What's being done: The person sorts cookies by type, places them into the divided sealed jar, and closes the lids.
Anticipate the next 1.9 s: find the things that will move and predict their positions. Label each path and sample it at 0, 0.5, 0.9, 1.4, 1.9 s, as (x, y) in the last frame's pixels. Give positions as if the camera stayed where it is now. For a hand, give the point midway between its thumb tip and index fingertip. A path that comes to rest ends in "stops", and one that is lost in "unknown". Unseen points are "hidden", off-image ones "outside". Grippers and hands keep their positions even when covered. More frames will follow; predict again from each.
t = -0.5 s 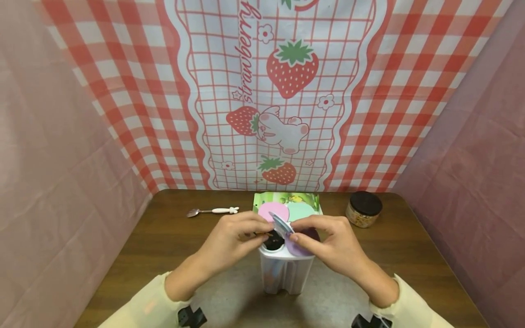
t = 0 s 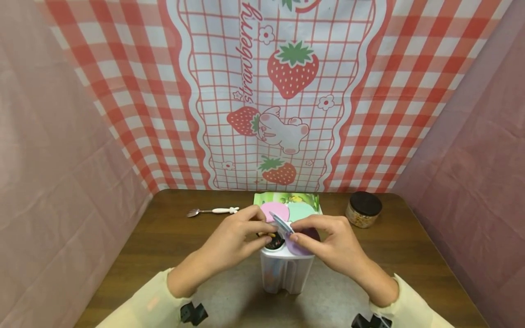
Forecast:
left hand: (274, 236) (277, 242) (276, 250) (275, 216) unknown

